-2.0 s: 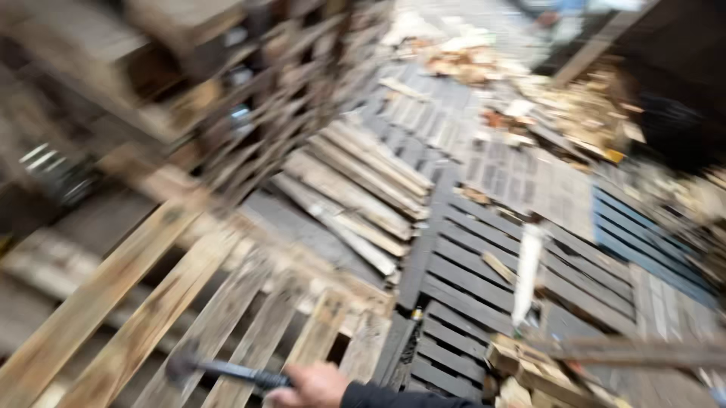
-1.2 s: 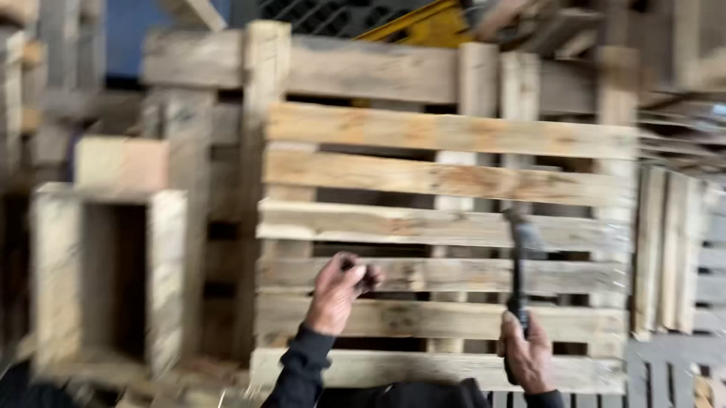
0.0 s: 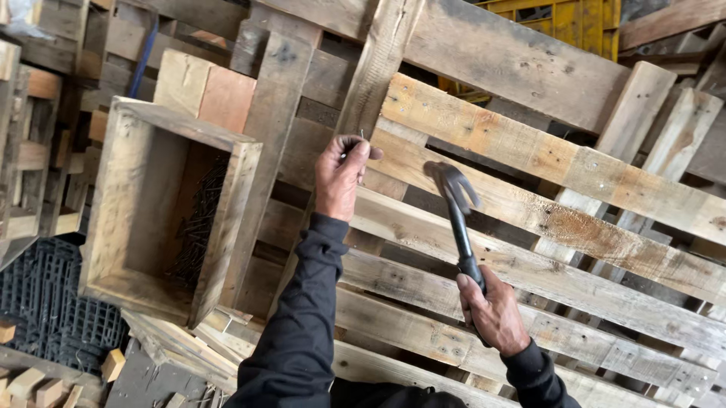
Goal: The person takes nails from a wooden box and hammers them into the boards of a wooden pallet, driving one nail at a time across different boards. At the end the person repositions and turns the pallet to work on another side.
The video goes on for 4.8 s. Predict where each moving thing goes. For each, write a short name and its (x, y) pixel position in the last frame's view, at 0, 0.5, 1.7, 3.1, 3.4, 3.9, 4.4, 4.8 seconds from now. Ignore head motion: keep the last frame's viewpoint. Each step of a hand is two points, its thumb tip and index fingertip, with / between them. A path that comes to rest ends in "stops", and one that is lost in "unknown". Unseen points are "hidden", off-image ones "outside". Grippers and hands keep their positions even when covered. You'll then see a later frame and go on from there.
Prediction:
claw hammer with black grip: (462, 238) (472, 237) (437, 250) (446, 194) (618, 245) (517, 187) (421, 196) (479, 215)
few steel nails: (362, 145) (358, 139) (339, 187) (368, 157) (361, 158) (318, 165) (329, 159) (352, 152)
left hand: (361, 144)/(364, 144) (375, 132)/(374, 126) (357, 182)/(349, 166) (371, 155)/(368, 148) (366, 150)/(363, 139) (317, 153)/(323, 154) (322, 156)/(327, 151) (358, 149)/(358, 139)
right hand: (460, 277)/(462, 286) (466, 272)/(468, 277) (439, 296)/(439, 305) (447, 220)/(455, 238) (480, 248)/(466, 217) (416, 227)/(434, 236) (416, 228)/(413, 214) (460, 244)/(462, 244)

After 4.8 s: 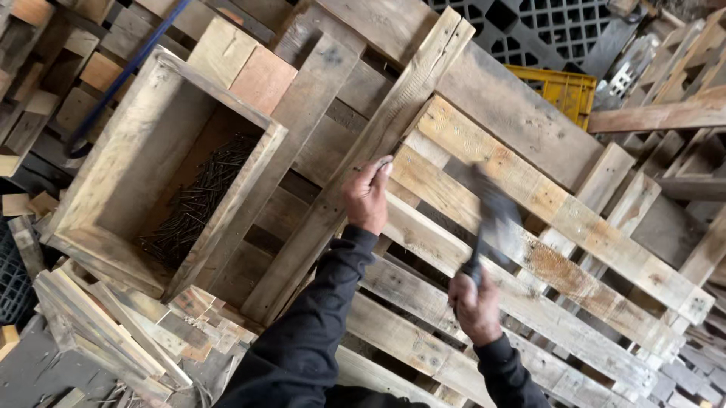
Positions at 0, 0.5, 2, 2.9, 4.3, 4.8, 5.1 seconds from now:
claw hammer with black grip: (482, 244) (440, 230) (493, 192) (455, 237) (448, 326) (445, 329) (443, 335)
handful of steel nails: hidden hidden hidden hidden (162, 198) (147, 200) (153, 235)
left hand: (386, 164)/(387, 155) (400, 173)/(400, 165) (349, 169)/(332, 141) (299, 155)/(295, 140) (148, 169)/(157, 164) (130, 172)/(154, 185) (116, 193)/(134, 207)
right hand: (464, 266)/(460, 267) (447, 267)/(448, 277) (488, 228)/(477, 258) (450, 278)/(447, 284) (433, 358)/(452, 365) (431, 361)/(449, 367) (429, 374)/(447, 383)

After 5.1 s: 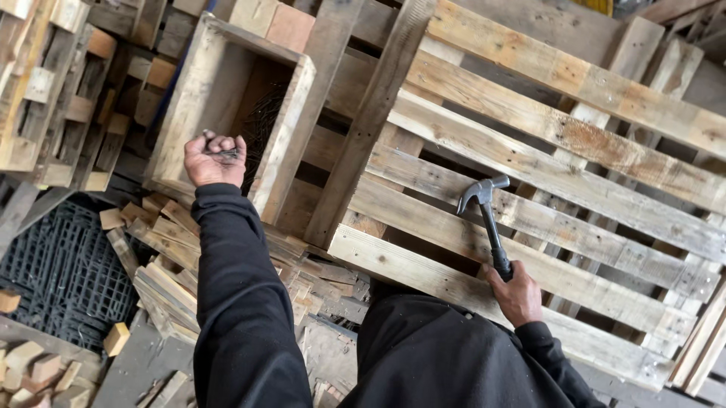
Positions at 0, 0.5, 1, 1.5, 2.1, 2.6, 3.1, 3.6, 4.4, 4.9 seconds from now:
claw hammer with black grip: (491, 227) (490, 234) (491, 240) (557, 254) (599, 281) (599, 281) (599, 281) (599, 281) (560, 225) (462, 163)
handful of steel nails: (223, 152) (223, 152) (328, 207) (474, 250) (527, 281) (504, 280) (491, 278) (522, 279) (399, 95) (393, 110)
left hand: (192, 116)/(206, 126) (196, 109)/(203, 89) (315, 172)/(322, 162) (459, 222)/(479, 216) (520, 257)/(529, 236) (468, 242)/(487, 258) (478, 252)/(492, 240) (531, 271)/(532, 269) (408, 86)/(403, 83) (406, 105)/(404, 100)
right hand: (484, 265)/(505, 275) (484, 269)/(504, 280) (484, 275)/(503, 281) (547, 295)/(565, 296) (538, 288)/(538, 275) (526, 292)/(521, 289) (522, 279)/(515, 276) (539, 276)/(532, 271) (545, 250)/(537, 260) (463, 207)/(469, 218)

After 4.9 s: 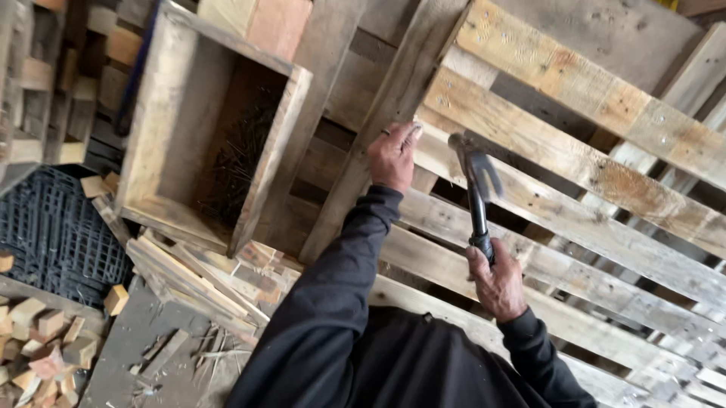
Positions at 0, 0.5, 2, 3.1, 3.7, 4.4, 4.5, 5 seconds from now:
claw hammer with black grip: (478, 212) (512, 210) (468, 225) (457, 237) (459, 247) (462, 229) (467, 228) (671, 324)
handful of steel nails: (403, 131) (409, 134) (404, 127) (364, 167) (355, 166) (385, 155) (387, 153) (386, 147)
left hand: (419, 127)/(417, 120) (420, 133)/(422, 125) (411, 129)/(414, 117) (387, 157)/(379, 152) (383, 158)/(373, 159) (403, 143)/(397, 146) (402, 138)/(398, 140) (404, 133)/(399, 134)
right hand: (471, 250)/(476, 256) (486, 256)/(483, 250) (460, 254)/(458, 259) (434, 262)/(436, 267) (432, 269)/(433, 268) (448, 253)/(446, 256) (456, 254)/(452, 257) (630, 355)/(587, 286)

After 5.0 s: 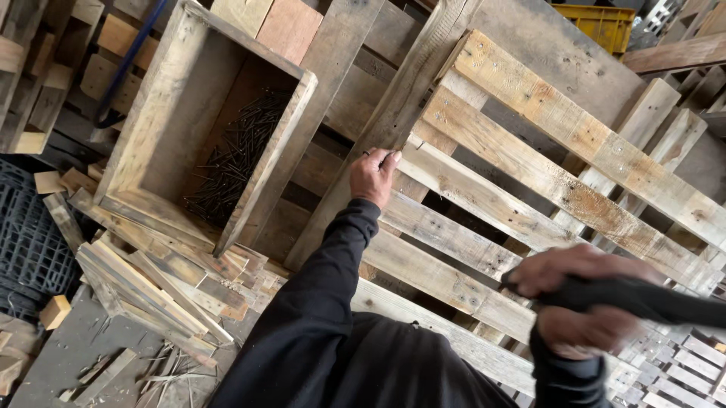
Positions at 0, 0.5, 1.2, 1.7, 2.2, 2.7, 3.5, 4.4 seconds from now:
claw hammer with black grip: (647, 300) (476, 206) (450, 251) (571, 246) (451, 208) (451, 209) (484, 228) (463, 234)
handful of steel nails: (382, 162) (382, 161) (376, 170) (380, 157) (379, 159) (364, 152) (377, 169) (384, 158)
left hand: (400, 149)/(395, 151) (398, 152)/(391, 157) (390, 160)/(386, 161) (397, 146)/(391, 150) (399, 148)/(392, 152) (371, 141)/(364, 135) (379, 154)/(382, 158) (403, 151)/(401, 145)
right hand: (611, 336)/(572, 281) (465, 246)/(458, 253) (439, 279)/(438, 283) (515, 235)/(496, 238) (448, 222)/(450, 242) (459, 226)/(456, 239) (467, 254)/(456, 257) (451, 261)/(447, 262)

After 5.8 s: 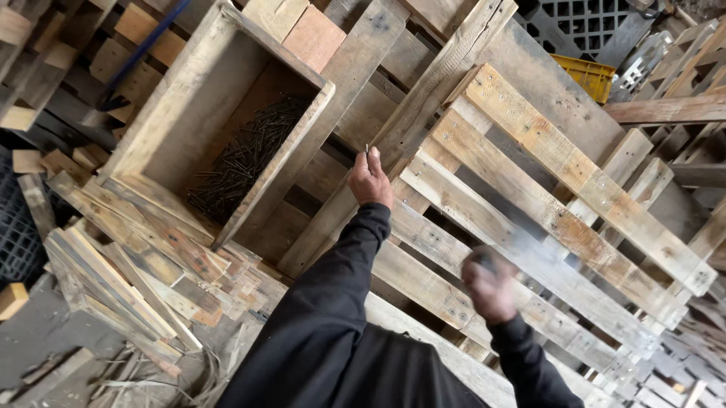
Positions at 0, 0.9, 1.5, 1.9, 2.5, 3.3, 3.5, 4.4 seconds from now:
claw hammer with black grip: (510, 255) (467, 234) (438, 272) (436, 272) (456, 251) (447, 278) (462, 289) (630, 339)
handful of steel nails: (369, 158) (362, 164) (363, 207) (371, 207) (372, 208) (355, 211) (358, 207) (346, 204)
left hand: (373, 141)/(373, 153) (376, 159)/(377, 156) (374, 206)/(375, 200) (387, 196)/(386, 189) (386, 200)/(387, 194) (376, 209)/(365, 209) (378, 205)/(362, 210) (352, 192)/(351, 191)
right hand: (468, 246)/(465, 249) (448, 252)/(448, 263) (438, 300)/(435, 308) (436, 297)/(437, 308) (462, 294)/(457, 300) (454, 311)/(452, 318) (452, 309)/(453, 312) (566, 337)/(523, 283)

